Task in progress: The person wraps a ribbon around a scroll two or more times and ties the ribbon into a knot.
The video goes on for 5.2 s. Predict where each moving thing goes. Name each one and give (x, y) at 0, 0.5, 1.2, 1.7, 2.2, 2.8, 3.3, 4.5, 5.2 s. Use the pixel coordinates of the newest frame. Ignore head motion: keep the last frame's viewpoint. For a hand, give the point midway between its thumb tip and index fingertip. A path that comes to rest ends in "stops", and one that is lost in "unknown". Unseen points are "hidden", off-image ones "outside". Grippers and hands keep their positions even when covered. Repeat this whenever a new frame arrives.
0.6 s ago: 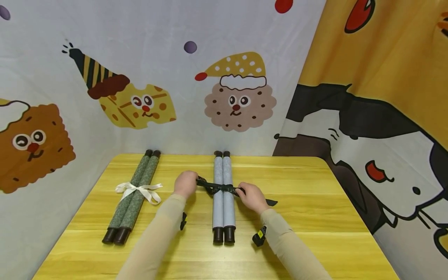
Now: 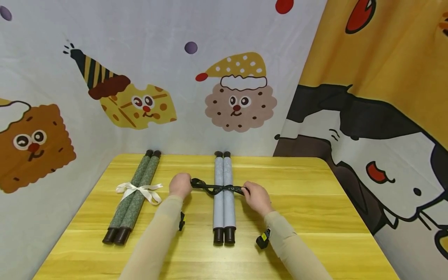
light blue scroll: (223, 198) (223, 198) (223, 198) (223, 198) (223, 197) (222, 193) (198, 181) (109, 189) (116, 191)
black ribbon: (222, 188) (222, 187) (222, 187) (222, 187) (222, 187) (220, 185) (197, 178) (119, 186) (127, 186)
left hand: (190, 186) (189, 185) (173, 174) (200, 192) (231, 203) (220, 196) (193, 190) (104, 201) (109, 187)
right hand: (244, 191) (244, 186) (259, 177) (259, 187) (257, 193) (263, 194) (266, 193) unknown

